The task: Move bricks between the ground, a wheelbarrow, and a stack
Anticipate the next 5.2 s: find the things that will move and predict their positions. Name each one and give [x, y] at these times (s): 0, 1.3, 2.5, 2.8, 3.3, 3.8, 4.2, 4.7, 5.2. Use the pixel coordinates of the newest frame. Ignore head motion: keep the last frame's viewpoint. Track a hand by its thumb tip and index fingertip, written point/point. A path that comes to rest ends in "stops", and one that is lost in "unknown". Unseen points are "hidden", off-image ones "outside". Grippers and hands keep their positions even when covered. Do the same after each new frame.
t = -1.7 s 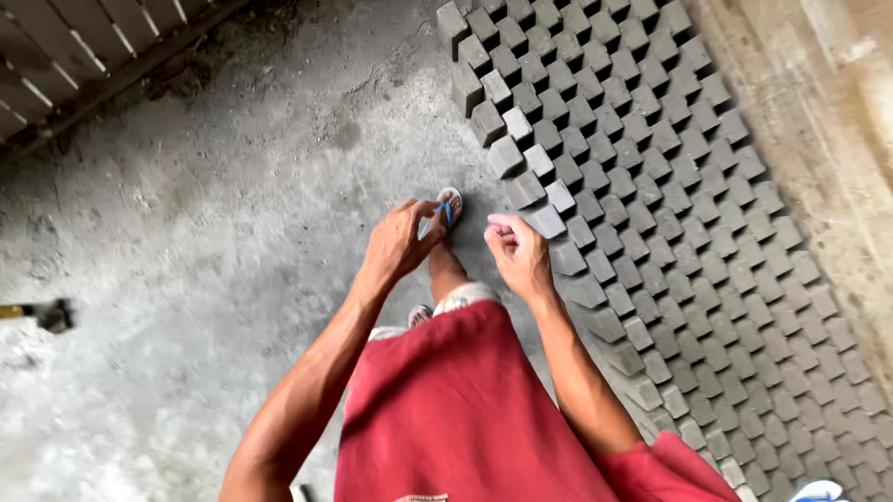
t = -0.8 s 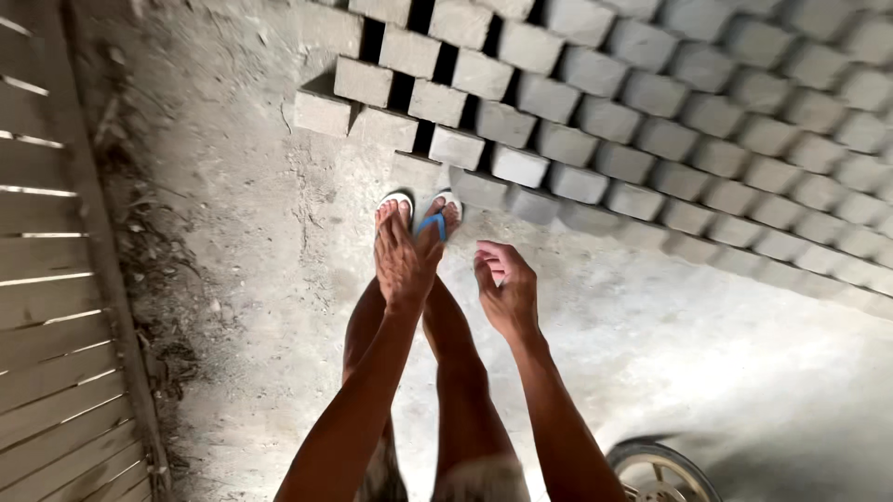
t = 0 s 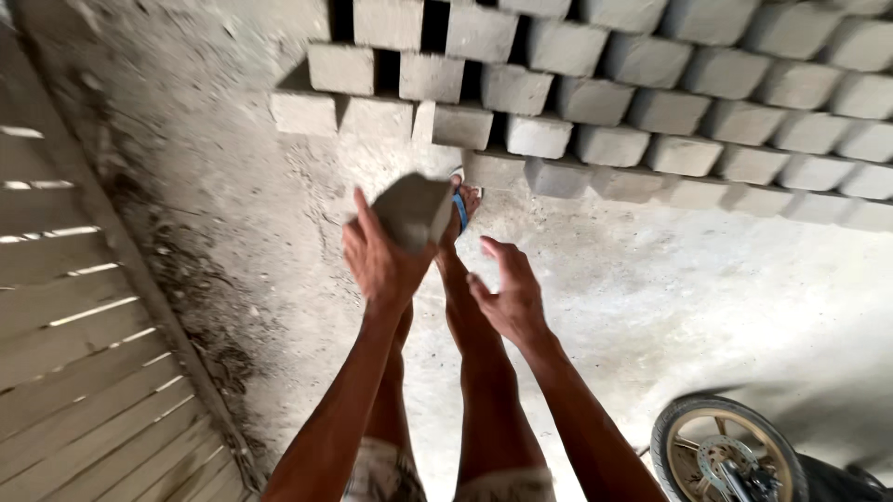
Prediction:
gray concrete brick: [413, 212] outside outside outside outside outside outside outside outside
left hand: [436, 240]/[355, 192] outside outside outside outside outside outside outside outside
right hand: [470, 276]/[484, 240] outside outside outside outside outside outside outside outside

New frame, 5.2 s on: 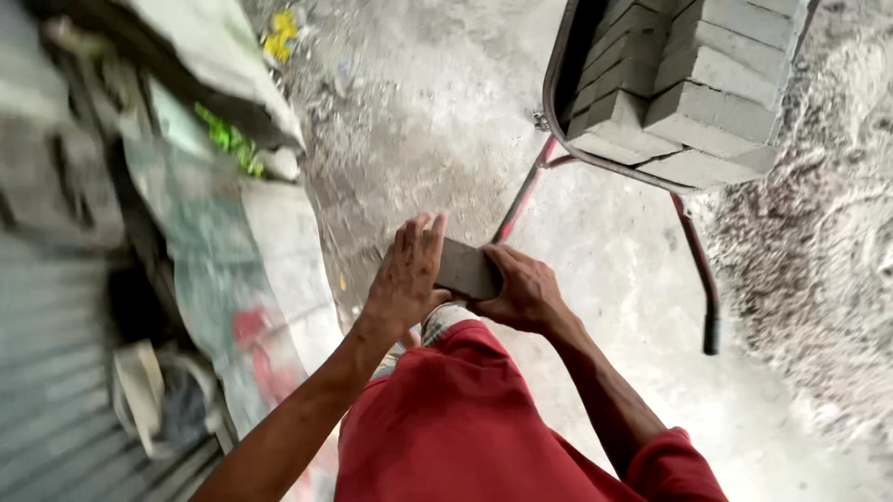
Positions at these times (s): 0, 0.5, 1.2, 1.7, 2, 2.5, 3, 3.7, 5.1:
gray concrete brick: [462, 269] outside outside outside outside outside outside hidden hidden
left hand: [450, 292]/[444, 212] [499, 1]/outside outside outside outside outside outside [508, 187]/[531, 225] outside
right hand: [468, 308]/[477, 252] [495, 57]/[522, 25] outside outside outside outside outside [495, 208]/[496, 226] outside

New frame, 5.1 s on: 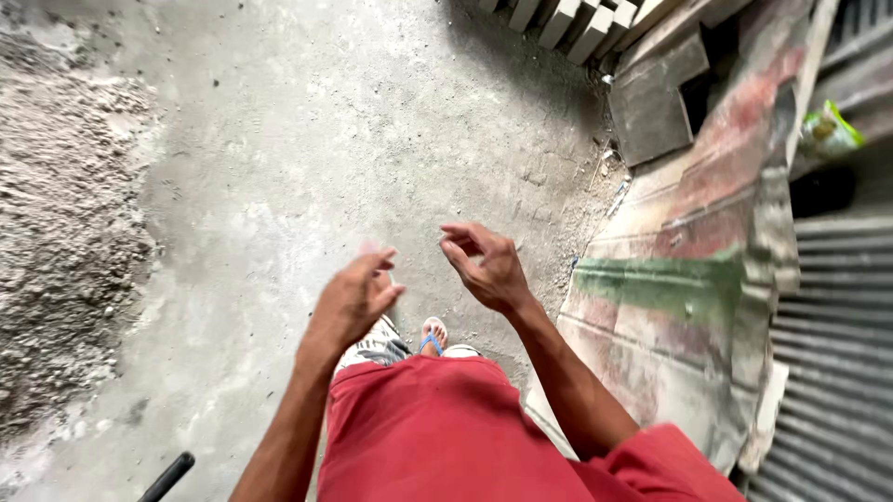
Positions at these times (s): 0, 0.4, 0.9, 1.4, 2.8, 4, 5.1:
left hand: [403, 292]/[398, 254] outside outside outside outside outside outside
right hand: [443, 244]/[441, 231] outside outside outside outside outside outside

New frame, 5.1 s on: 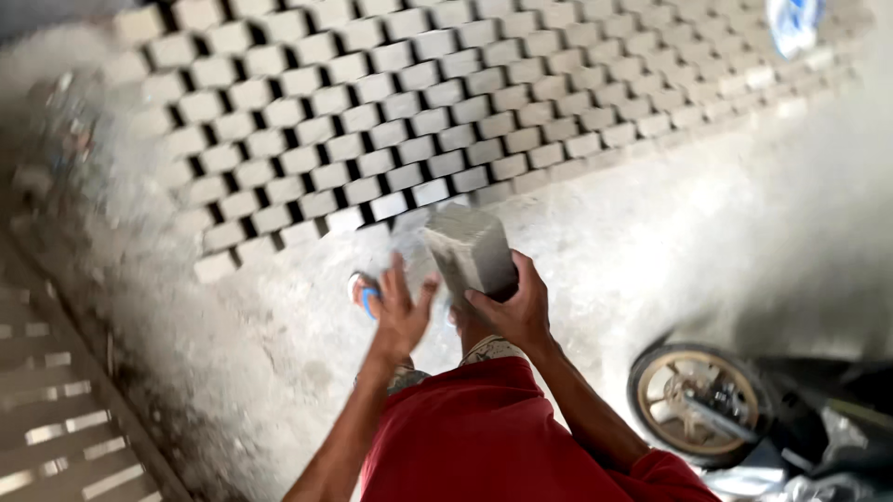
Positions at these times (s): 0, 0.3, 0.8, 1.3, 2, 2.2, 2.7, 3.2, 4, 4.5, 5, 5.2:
gray concrete brick: [470, 255] [683, 261] outside outside outside outside outside outside outside outside outside outside
left hand: [437, 282]/[396, 252] [684, 289]/[642, 250] outside outside outside outside outside outside outside outside outside outside
right hand: [468, 292]/[507, 252] [659, 284]/[698, 283] outside outside outside outside outside outside outside outside outside outside

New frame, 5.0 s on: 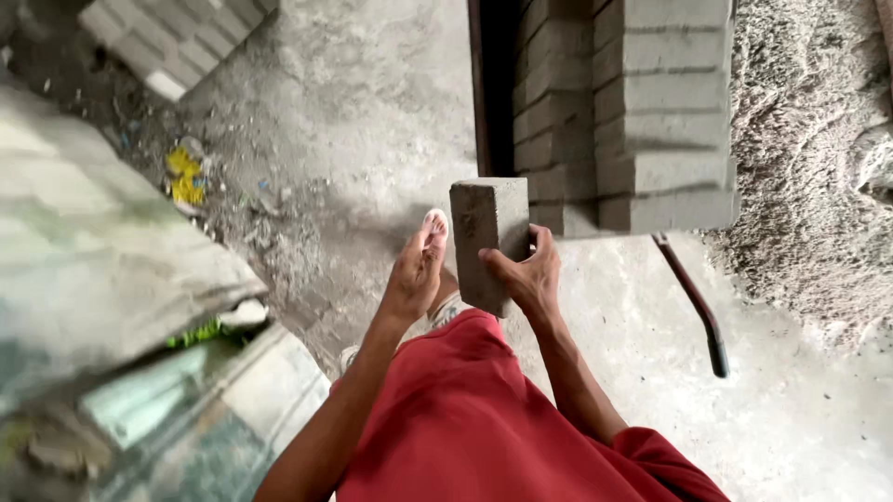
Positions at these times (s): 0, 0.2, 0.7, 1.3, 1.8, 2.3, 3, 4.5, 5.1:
gray concrete brick: [490, 243] [498, 129] [503, 20] [498, 36] [496, 36] [497, 48] [497, 48] hidden hidden
left hand: [442, 236]/[434, 219] [465, 114]/[452, 122] [500, 3]/[485, 32] outside/[483, 30] [495, 9]/[480, 33] outside [495, 235]/[525, 229] outside outside
right hand: [481, 256]/[520, 234] [488, 144]/[527, 126] [492, 56]/[527, 50] [490, 87]/[518, 71] [488, 74]/[515, 67] [487, 29]/[512, 8] [519, 289]/[524, 293] outside outside

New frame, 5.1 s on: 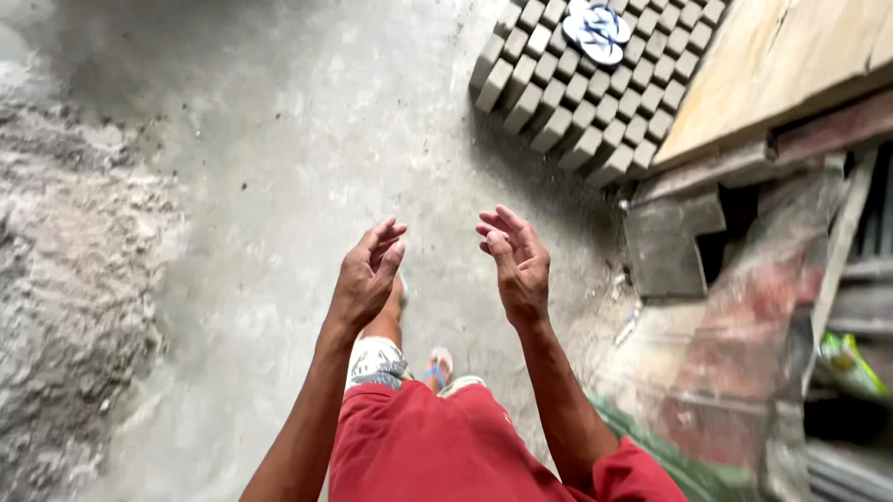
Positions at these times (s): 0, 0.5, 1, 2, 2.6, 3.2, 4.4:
left hand: [401, 247]/[395, 219] outside outside outside outside outside outside
right hand: [492, 235]/[498, 207] outside outside outside outside outside outside

